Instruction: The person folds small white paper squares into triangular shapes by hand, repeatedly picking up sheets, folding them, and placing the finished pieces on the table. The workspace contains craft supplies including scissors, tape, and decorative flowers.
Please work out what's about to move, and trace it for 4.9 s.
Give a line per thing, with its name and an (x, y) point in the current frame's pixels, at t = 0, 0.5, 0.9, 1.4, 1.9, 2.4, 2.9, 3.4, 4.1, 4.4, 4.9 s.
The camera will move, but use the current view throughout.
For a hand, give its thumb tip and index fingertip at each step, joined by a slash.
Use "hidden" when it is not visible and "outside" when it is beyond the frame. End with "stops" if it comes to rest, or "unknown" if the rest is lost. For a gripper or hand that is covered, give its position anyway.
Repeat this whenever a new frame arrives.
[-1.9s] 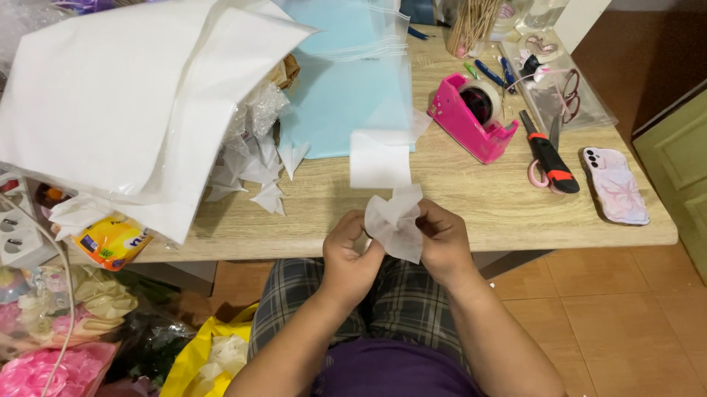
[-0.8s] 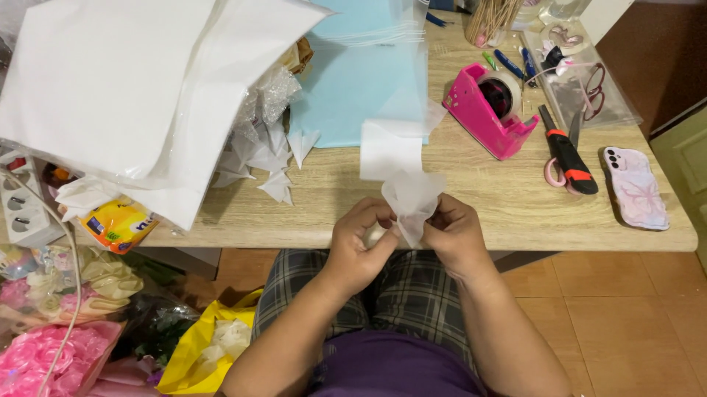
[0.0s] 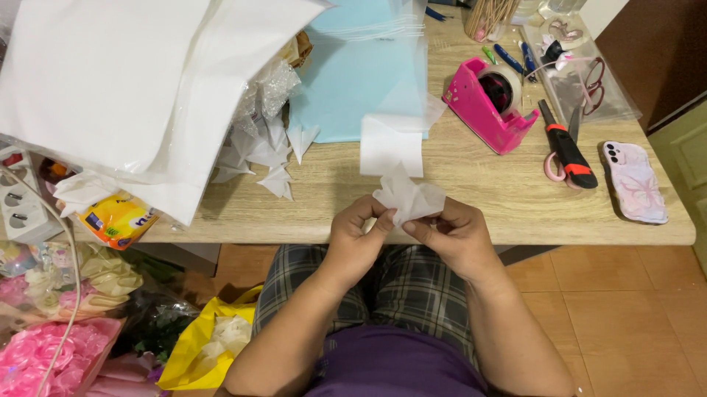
left hand: (396, 209)/(396, 218) (391, 207)/(396, 217) (398, 210)/(393, 209) (399, 213)/(380, 207) (389, 224)/(377, 205) (381, 210)/(381, 214) (384, 220)/(378, 217) (394, 218)/(397, 212) (387, 218)/(390, 219) (391, 218)/(396, 214) (393, 222)/(392, 220)

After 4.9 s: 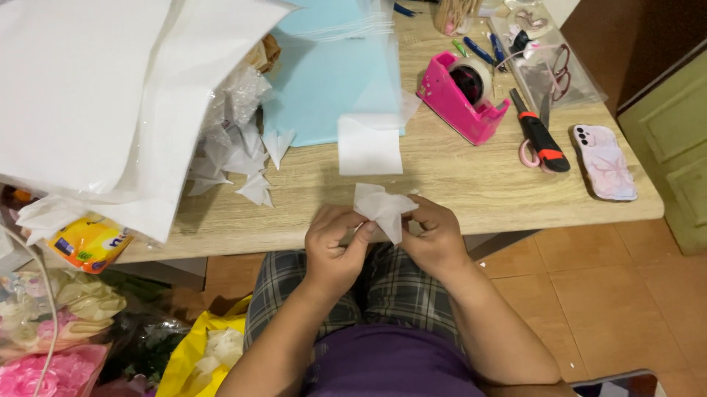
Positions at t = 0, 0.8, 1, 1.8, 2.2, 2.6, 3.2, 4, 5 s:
white paper square folded into a petal: (383, 210) (375, 207) (377, 212) (381, 218) (386, 211) (388, 210) (387, 211) (386, 202) (388, 225)
left hand: (374, 222)/(373, 221) (372, 222)/(366, 218) (369, 223)/(366, 219) (379, 232)/(375, 227) (381, 226)/(373, 222) (383, 226)/(378, 220) (374, 222)/(374, 218) (384, 226)/(380, 220) (391, 258)/(409, 249)
right hand: (386, 217)/(387, 222) (377, 226)/(377, 226) (377, 230)/(375, 225) (382, 236)/(382, 219) (380, 233)/(383, 216) (382, 225)/(388, 212) (377, 221)/(380, 211) (378, 221)/(397, 186) (377, 255)/(435, 155)

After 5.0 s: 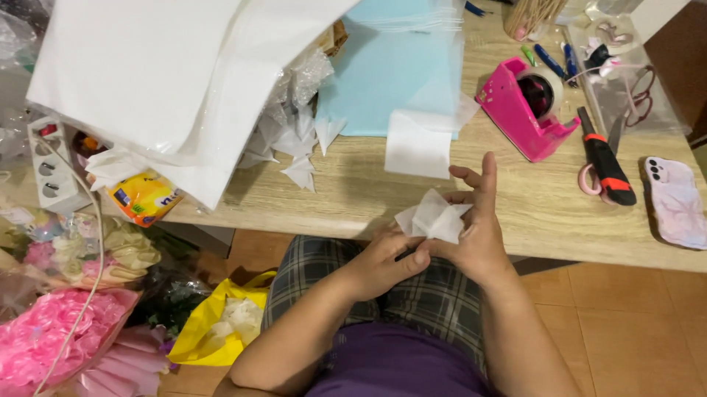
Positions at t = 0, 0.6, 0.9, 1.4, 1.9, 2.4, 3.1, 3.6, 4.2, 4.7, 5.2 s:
white paper square folded into a petal: (433, 218) (425, 229) (378, 191) hidden hidden hidden hidden hidden (298, 140) stops
thin white paper square: (446, 107) (446, 107) (446, 107) (446, 107) (446, 107) (446, 107) (446, 107) (449, 112) (455, 158) (388, 238) (386, 245)
left hand: (435, 250)/(452, 246) (434, 261)/(442, 230) (385, 212)/(389, 207) (280, 160)/(280, 156) (276, 165)/(270, 140) (338, 180)/(279, 139) (346, 184)/(283, 135) (338, 187)/(287, 139) (367, 226)/(360, 185) (345, 194)/(414, 196) (340, 204)/(424, 215)
right hand: (414, 247)/(495, 155) (411, 247)/(501, 155) (395, 246)/(465, 156) (416, 212)/(457, 165) (417, 191)/(427, 162) (414, 192)/(427, 161) (451, 157)/(447, 133) (457, 143)/(454, 128) (428, 200)/(433, 199) (393, 266)/(393, 260) (403, 236)/(431, 203)

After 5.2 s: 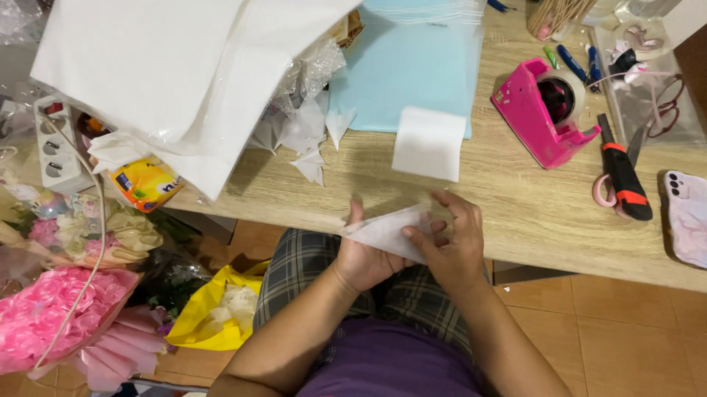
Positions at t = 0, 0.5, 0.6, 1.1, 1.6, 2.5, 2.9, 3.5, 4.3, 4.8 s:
thin white paper square: (392, 232) (411, 226) (416, 224) (411, 204) (430, 200) (397, 183) (411, 193) (427, 205) stops
left hand: (345, 191)/(430, 206) (338, 202)/(424, 216) (341, 205)/(421, 215) (401, 197)/(404, 198) (413, 190)/(422, 180) (370, 193)/(371, 196) (383, 195)/(385, 202) (402, 205)/(404, 193) (405, 214)/(401, 200) (411, 216)/(407, 202)
right hand: (407, 226)/(438, 195) (425, 223)/(451, 183) (429, 221)/(457, 180) (482, 205)/(479, 176) (428, 222)/(430, 194) (513, 198)/(586, 172) (399, 253)/(421, 217) (416, 219)/(421, 198) (420, 219)/(423, 208) (423, 220)/(432, 208)

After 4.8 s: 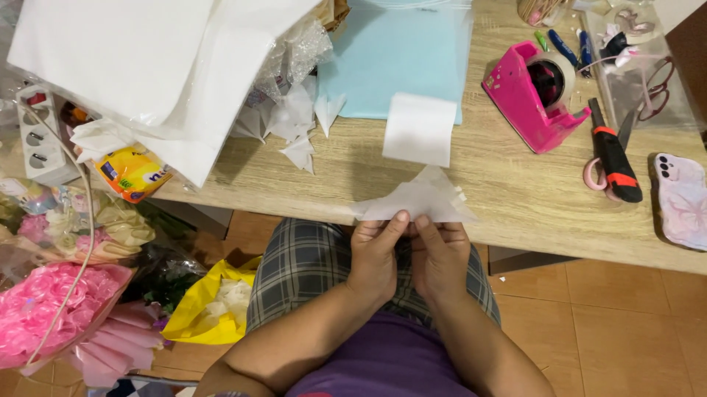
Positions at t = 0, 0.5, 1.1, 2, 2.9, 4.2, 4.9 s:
thin white paper square: (420, 200) (423, 209) (425, 215) (413, 214) (419, 216) (423, 218) (435, 231)
left hand: (408, 211)/(404, 197) (414, 215)/(410, 200) (418, 222)/(412, 203) (412, 219)/(405, 202) (412, 220)/(403, 203) (420, 231)/(400, 206) (433, 240)/(415, 225)
right hand: (421, 215)/(430, 203) (422, 226)/(436, 200) (456, 215)/(448, 180) (419, 246)/(425, 207) (405, 238)/(426, 212) (424, 233)/(432, 222) (426, 235)/(429, 234)

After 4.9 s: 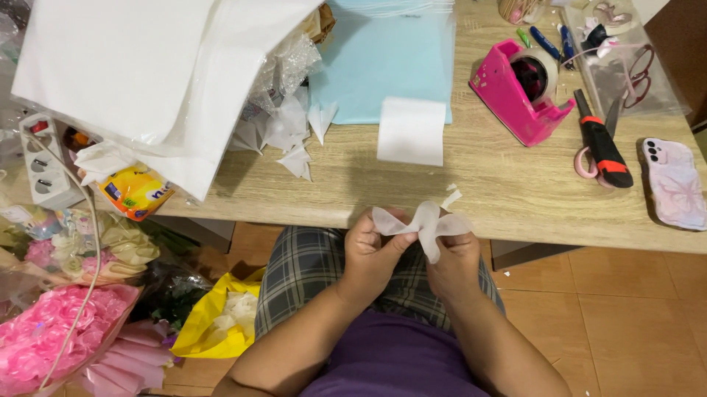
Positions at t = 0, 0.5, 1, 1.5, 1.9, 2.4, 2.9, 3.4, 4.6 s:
thin white paper square: (424, 225) (416, 225) (414, 234) (412, 238) (409, 232) (415, 223) (414, 218) (416, 219) (429, 216)
left hand: (422, 233)/(404, 220) (414, 234)/(399, 214) (408, 230)/(393, 234) (401, 232)/(402, 232) (404, 236)/(384, 232) (411, 225)/(395, 211) (415, 223)/(404, 202) (417, 219)/(413, 202) (422, 228)/(422, 220)

